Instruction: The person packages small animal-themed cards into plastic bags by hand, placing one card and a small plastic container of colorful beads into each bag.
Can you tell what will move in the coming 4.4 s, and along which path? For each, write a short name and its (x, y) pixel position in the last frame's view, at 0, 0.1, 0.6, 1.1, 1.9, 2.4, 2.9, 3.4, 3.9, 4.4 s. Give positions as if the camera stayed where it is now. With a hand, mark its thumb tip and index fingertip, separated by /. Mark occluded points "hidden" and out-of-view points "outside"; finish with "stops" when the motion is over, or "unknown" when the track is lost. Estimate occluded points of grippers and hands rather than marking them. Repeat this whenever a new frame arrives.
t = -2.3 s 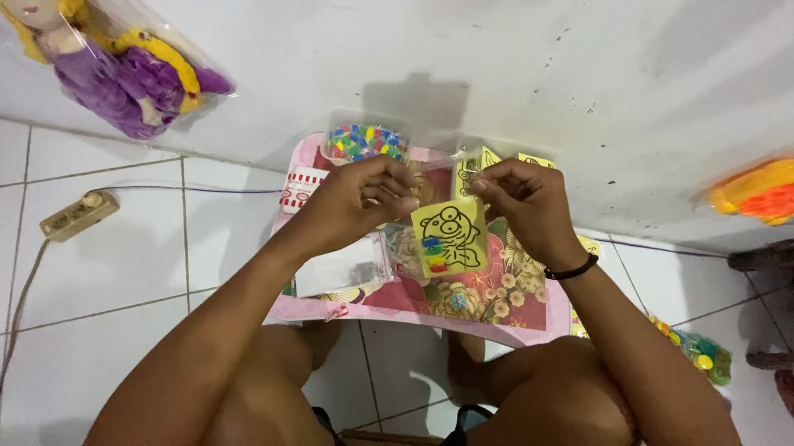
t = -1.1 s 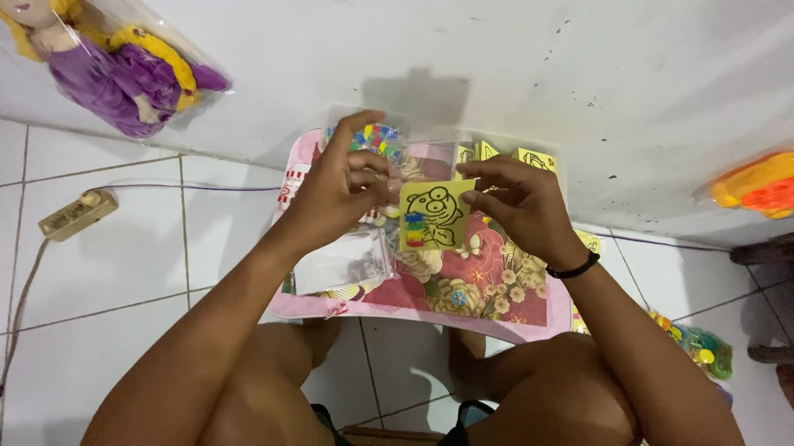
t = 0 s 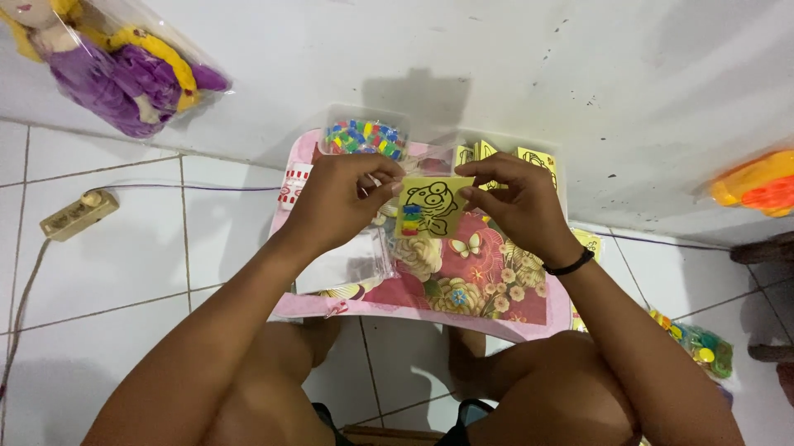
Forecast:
bagged yellow fish card with colorful beads: (432, 207) (430, 207) (425, 211) (422, 214) (422, 224) (420, 221) (430, 214) (422, 207) stops
left hand: (390, 190)/(403, 175) (389, 190)/(404, 176) (387, 192)/(400, 181) (387, 193)/(401, 183) (387, 193)/(394, 191) (380, 188)/(390, 183) (397, 201)/(397, 205) (396, 218)/(398, 174) (402, 214)/(401, 177) (407, 212)/(398, 177)
right hand: (465, 193)/(459, 168) (464, 193)/(458, 168) (461, 196)/(449, 175) (463, 201)/(455, 184) (459, 198)/(453, 202) (454, 208)/(459, 206) (468, 198)/(462, 194) (459, 193)/(462, 192) (459, 198)/(464, 196) (458, 201)/(461, 200)

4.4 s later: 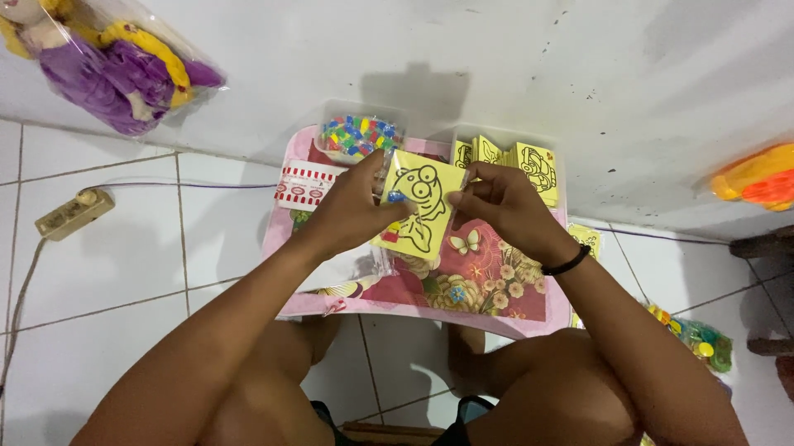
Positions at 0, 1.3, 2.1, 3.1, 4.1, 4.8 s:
bagged yellow fish card with colorful beads: (419, 204) (418, 206) (432, 201) (455, 189) (606, 254) (577, 377)
left hand: (406, 208)/(396, 174) (417, 211)/(398, 179) (398, 190)/(398, 197) (409, 176)/(415, 188) (474, 226)/(474, 229) (503, 275)/(493, 274)
right hand: (457, 198)/(460, 196) (452, 205)/(459, 205) (463, 185)/(467, 188) (484, 180)/(484, 174) (624, 258)/(624, 259) (597, 373)/(593, 373)

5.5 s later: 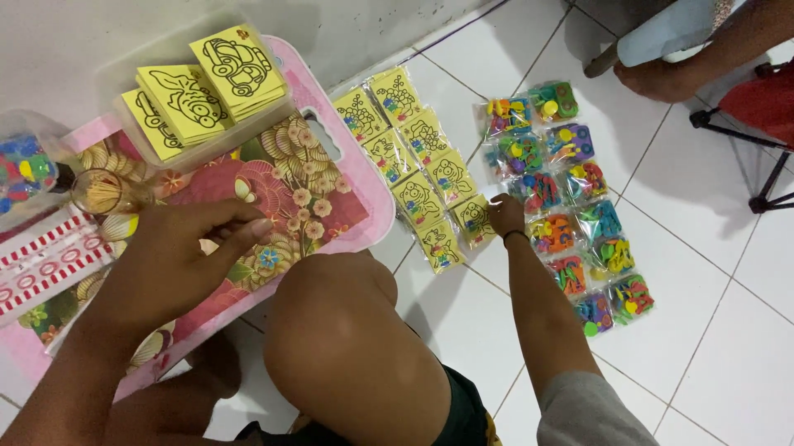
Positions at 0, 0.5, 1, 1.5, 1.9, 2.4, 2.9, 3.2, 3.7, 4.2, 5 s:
bagged yellow fish card with colorful beads: (475, 219) (469, 227) (475, 222) (467, 240) hidden hidden hidden hidden hidden hidden hidden
clear plastic bag: hidden hidden hidden hidden hidden (179, 252) (199, 234) (187, 233) (104, 240) (78, 227) (98, 226)
left hand: (259, 235)/(263, 231) (261, 236)/(264, 234) (245, 232)/(251, 226) (181, 216)/(194, 216) (127, 259)/(150, 244) (113, 296)/(138, 277) (116, 293)/(140, 276) (113, 289)/(136, 272) (87, 262)/(56, 195) (70, 262)/(70, 252) (64, 255)/(78, 243)
right hand: (490, 208)/(492, 204) (462, 225)/(459, 213) (475, 216)/(477, 203) (412, 111)/(404, 101) (214, 249)/(214, 226) (235, 228)/(228, 213) (263, 223)/(223, 181) (232, 205)/(209, 192) (139, 196)/(131, 205) (56, 208)/(19, 116) (113, 203)/(104, 193)

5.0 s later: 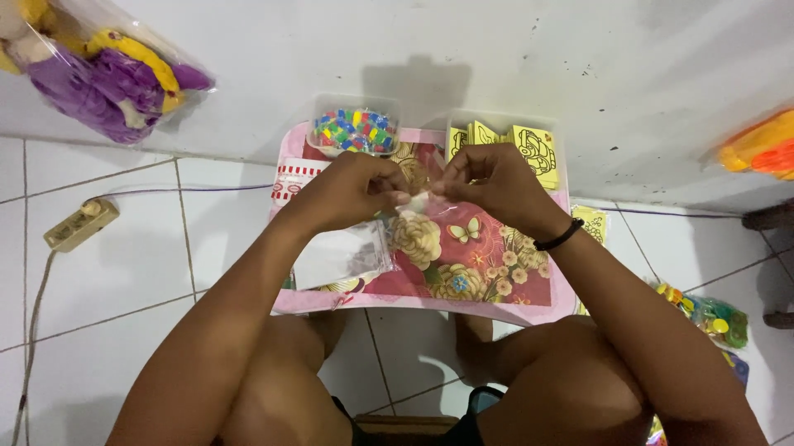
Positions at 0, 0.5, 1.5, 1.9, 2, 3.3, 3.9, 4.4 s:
clear plastic bag: (424, 198) (423, 179) (415, 192) (423, 194) (423, 196) (420, 202) (425, 207) (412, 197)
yellow fish card: (485, 135) (485, 135) (485, 135) (485, 135) (485, 135) (481, 144) (500, 137) (506, 128)
left hand: (398, 202)/(404, 200) (392, 198)/(390, 195) (400, 203)/(404, 199) (392, 209)/(392, 204) (387, 211)/(388, 207) (384, 214)/(388, 217) (391, 220)/(392, 216) (399, 200)/(405, 194)
right hand: (442, 192)/(443, 184) (453, 174)/(455, 171) (495, 115)/(458, 143) (479, 162)/(490, 160) (471, 162)/(488, 157) (491, 160)/(492, 158) (522, 137)/(528, 115) (540, 136)/(535, 115)

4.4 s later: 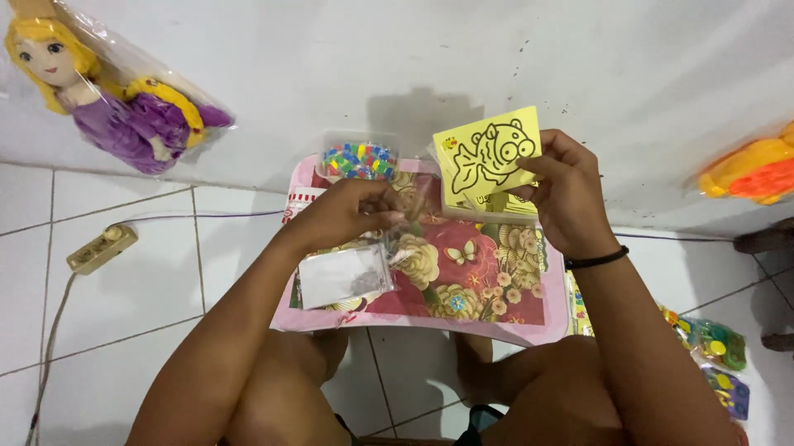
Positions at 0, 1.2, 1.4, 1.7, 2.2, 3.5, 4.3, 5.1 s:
clear plastic bag: (407, 217) (403, 234) (408, 209) (410, 223) (412, 228) (431, 227) (433, 238) (435, 229)
yellow fish card: (488, 155) (477, 171) (489, 164) (481, 171) (456, 185) (422, 230) (420, 238) (419, 230)
left hand: (395, 219)/(400, 214) (405, 219)/(406, 217) (398, 218)/(400, 216) (399, 221)/(402, 216) (408, 222)/(410, 224) (414, 225)/(422, 223) (410, 234)/(421, 231) (412, 237)/(420, 228)
right hand: (522, 161)/(518, 143) (514, 177)/(527, 142) (526, 171)/(541, 135) (518, 175)/(529, 137) (491, 186)/(502, 153) (481, 194)/(469, 206) (461, 224)/(463, 219) (456, 229)/(460, 228)

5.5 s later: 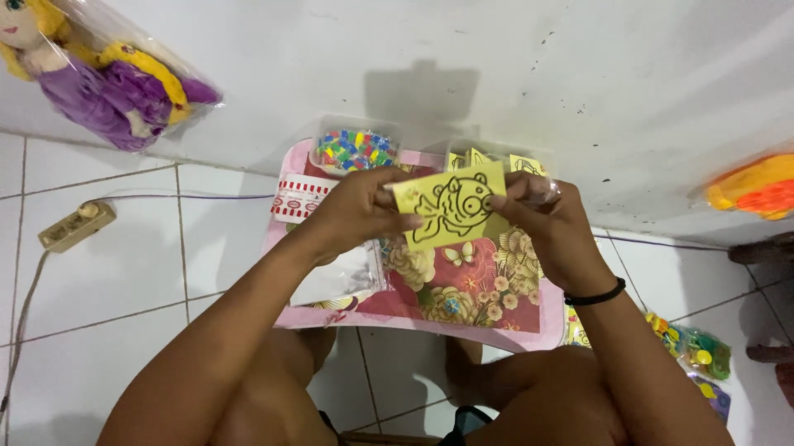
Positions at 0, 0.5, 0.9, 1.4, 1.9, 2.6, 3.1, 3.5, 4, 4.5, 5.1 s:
clear plastic bag: (465, 202) (472, 202) (474, 201) (469, 201) (467, 201) (463, 202) (451, 200) (413, 153) (383, 139) (332, 125) (322, 134)
yellow fish card: (450, 206) (459, 206) (460, 202) (453, 203) (451, 204) (445, 205) (430, 201) (394, 158) (364, 145) (317, 135) (307, 142)
left hand: (416, 224)/(421, 186) (418, 218)/(423, 187) (419, 216)/(421, 198) (418, 220)/(423, 200) (419, 221)/(423, 202) (418, 210)/(419, 203) (403, 204)/(404, 193) (369, 170)/(371, 161) (343, 156)/(343, 149) (298, 144)/(301, 142) (290, 151)/(288, 148)
right hand: (490, 201)/(503, 213) (489, 208)/(504, 216) (491, 199)/(503, 219) (496, 193)/(491, 209) (497, 191)/(496, 213) (490, 193)/(486, 212) (507, 182)/(494, 193) (532, 168)/(519, 181) (444, 210)/(443, 196) (390, 161)/(399, 164) (368, 145)/(370, 134)

